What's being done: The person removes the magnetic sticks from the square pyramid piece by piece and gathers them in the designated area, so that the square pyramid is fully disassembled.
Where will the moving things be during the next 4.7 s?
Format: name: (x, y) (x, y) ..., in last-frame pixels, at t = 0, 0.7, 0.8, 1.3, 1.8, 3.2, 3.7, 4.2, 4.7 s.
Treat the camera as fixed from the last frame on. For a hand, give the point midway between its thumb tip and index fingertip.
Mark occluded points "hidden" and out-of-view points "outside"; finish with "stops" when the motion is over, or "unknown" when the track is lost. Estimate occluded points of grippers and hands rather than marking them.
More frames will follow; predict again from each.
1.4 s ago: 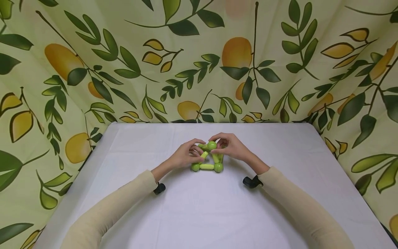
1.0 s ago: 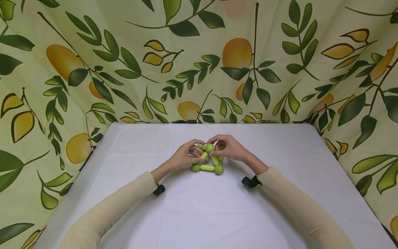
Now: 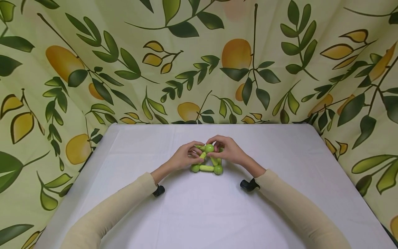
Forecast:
green magnetic ball: (210, 149) (210, 147) (209, 147) (211, 147) (211, 146) (258, 143) (269, 141) stops
right hand: (210, 151) (208, 150) (208, 149) (210, 149) (211, 149) (260, 144) (272, 141) stops

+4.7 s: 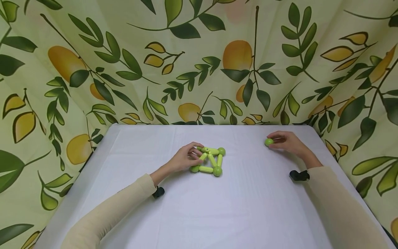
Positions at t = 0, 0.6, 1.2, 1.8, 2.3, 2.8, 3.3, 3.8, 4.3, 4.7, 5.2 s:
green magnetic ball: (269, 142) (261, 141) stops
lime green magnetic stick: (215, 152) (215, 152) (215, 152) (215, 152) (214, 150) (218, 145) (221, 142) (222, 141) (224, 138) (237, 136) (278, 137)
right hand: (272, 142) (264, 140) (248, 139) (219, 153) (217, 153) (219, 150) (221, 148) (222, 146) (224, 142) (239, 140) (281, 139)

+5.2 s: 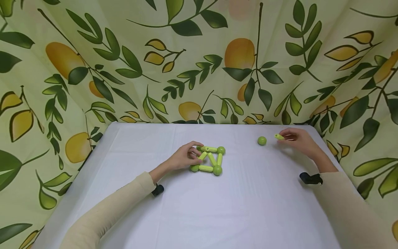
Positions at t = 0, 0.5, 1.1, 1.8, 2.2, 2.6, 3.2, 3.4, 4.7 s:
lime green magnetic stick: (280, 138) (288, 142) stops
right hand: (282, 139) (292, 145) (291, 143) (273, 142) (246, 152) (227, 160) (218, 163) stops

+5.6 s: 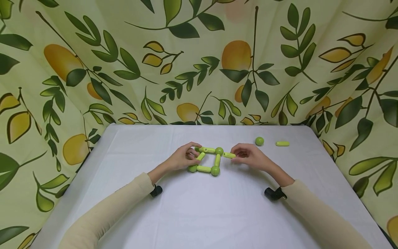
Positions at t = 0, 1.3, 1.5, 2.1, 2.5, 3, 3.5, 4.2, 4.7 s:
lime green magnetic stick: (229, 156) (291, 153) stops
right hand: (234, 159) (298, 155) (298, 153) (297, 153) (288, 149) (258, 151) (238, 157) (227, 162) (227, 165)

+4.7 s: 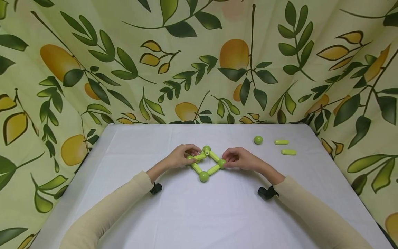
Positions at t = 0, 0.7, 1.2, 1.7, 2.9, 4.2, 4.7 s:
lime green magnetic stick: (207, 152) (210, 156) (210, 156) (211, 156) (215, 150) (224, 147) (247, 148)
right hand: (226, 164) (226, 175) (219, 159) (213, 158) (214, 155) (222, 152) (250, 153)

